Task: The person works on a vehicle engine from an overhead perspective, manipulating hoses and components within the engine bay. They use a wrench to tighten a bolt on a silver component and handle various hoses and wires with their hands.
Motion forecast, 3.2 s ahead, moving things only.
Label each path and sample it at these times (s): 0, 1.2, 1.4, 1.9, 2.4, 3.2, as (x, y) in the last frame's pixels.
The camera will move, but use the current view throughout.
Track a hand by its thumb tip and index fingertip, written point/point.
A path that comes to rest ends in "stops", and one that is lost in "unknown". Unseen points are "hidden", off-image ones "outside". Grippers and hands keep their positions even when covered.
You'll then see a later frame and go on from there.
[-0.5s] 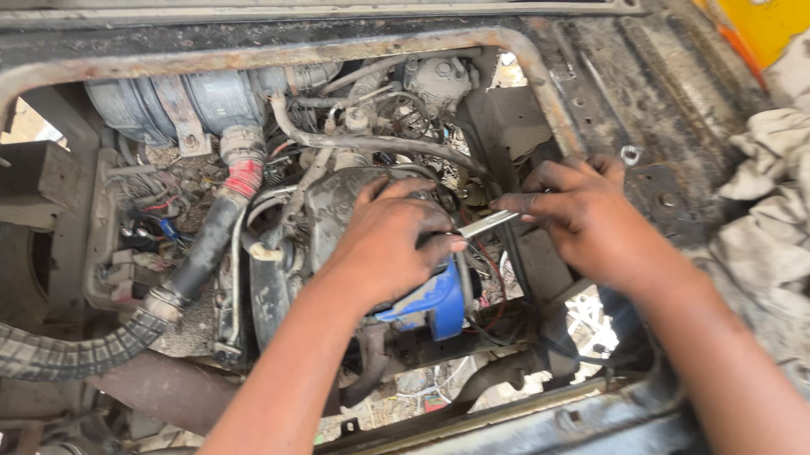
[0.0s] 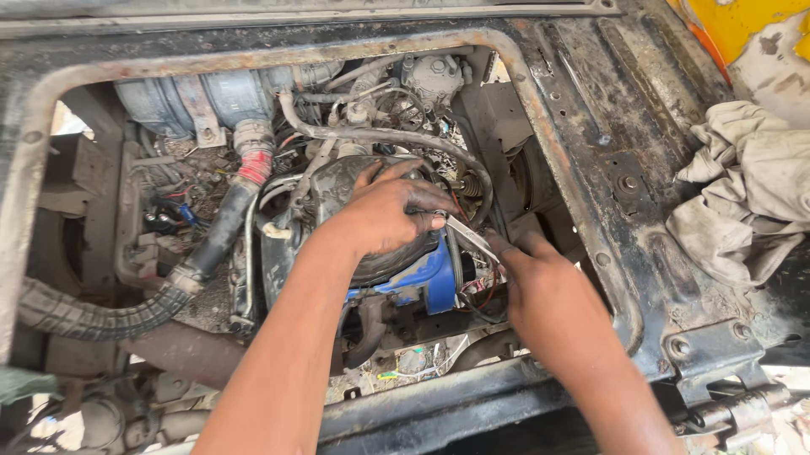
silver combination wrench: (496, 257) (362, 287) (365, 277) (372, 273) (451, 265) (359, 256)
left hand: (440, 229)/(451, 215) (431, 238)/(457, 225) (429, 236)/(459, 221) (425, 237)/(461, 228) (417, 241)/(453, 224) (375, 211)/(368, 153)
right hand: (520, 277)/(493, 239) (378, 266)/(367, 270) (383, 259)/(371, 259) (378, 255)/(373, 252) (413, 253)/(418, 259) (442, 224)/(435, 223)

